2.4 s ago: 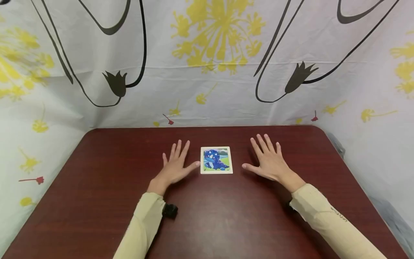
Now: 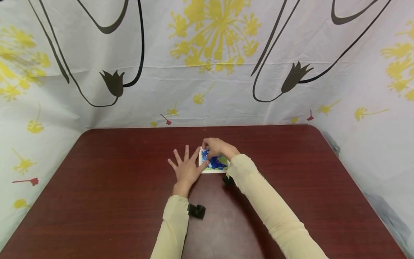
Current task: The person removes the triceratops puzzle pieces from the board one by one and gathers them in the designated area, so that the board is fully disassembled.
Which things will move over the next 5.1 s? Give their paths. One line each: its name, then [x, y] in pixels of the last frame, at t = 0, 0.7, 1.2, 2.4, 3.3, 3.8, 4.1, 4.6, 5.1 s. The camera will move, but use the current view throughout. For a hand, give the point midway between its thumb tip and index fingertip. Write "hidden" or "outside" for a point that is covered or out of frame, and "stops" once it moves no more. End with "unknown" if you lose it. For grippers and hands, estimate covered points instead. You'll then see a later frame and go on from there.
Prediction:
blue and white corner puzzle piece: [206, 153] [205, 152] [205, 150] [226, 143] [232, 149] stops
right hand: [209, 155] [209, 154] [209, 153] [230, 145] [236, 150] [236, 150] [236, 150] [235, 143] [218, 152]

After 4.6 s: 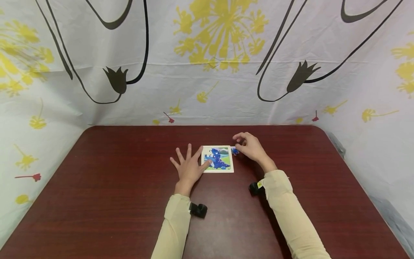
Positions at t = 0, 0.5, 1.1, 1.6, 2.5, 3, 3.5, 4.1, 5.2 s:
blue and white edge puzzle piece: [216, 150] [216, 150] [216, 151] [215, 150] [216, 150] [216, 150] [218, 147] [247, 143] [247, 148]
right hand: [238, 143] [221, 151] [217, 152] [218, 153] [221, 150] [221, 149] [225, 147] [256, 144] [255, 147]

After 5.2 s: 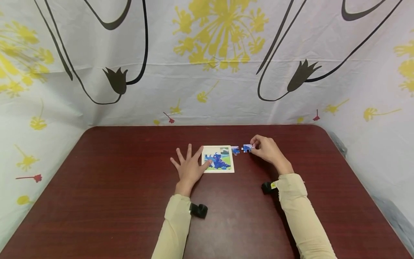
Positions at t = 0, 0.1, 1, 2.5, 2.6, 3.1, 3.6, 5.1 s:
green and pale blue corner puzzle piece: [225, 151] [225, 151] [225, 151] [224, 151] [225, 151] [226, 151] [226, 150] [239, 143]
right hand: [256, 147] [255, 147] [255, 149] [227, 154] [227, 154] [227, 154] [227, 154] [244, 144]

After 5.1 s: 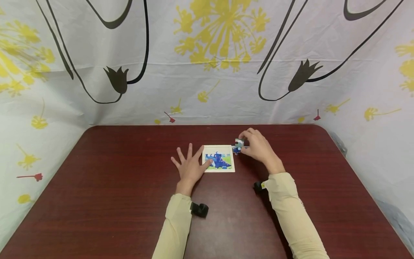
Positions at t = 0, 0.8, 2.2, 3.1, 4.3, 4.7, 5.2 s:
green and pale blue corner puzzle piece: [239, 143] [259, 147] stops
right hand: [245, 144] [265, 147] [265, 145] [215, 153] [212, 157] [214, 157] [216, 158]

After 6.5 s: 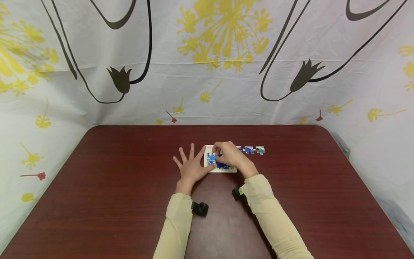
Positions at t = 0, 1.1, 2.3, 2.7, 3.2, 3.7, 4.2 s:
light blue edge puzzle piece: [212, 158] [241, 155] [240, 159] stops
right hand: [218, 156] [248, 153] [247, 157] [247, 158] [246, 153] [227, 158] [226, 158]

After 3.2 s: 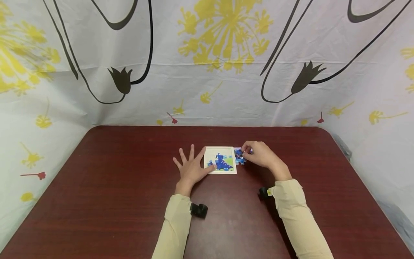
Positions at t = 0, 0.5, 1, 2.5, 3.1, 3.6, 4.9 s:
dark blue center puzzle piece: [221, 160] [221, 160] [221, 159] [221, 156] [249, 148] [253, 156] [252, 160]
right hand: [246, 154] [227, 160] [227, 159] [228, 157] [258, 149] [260, 157] [260, 160]

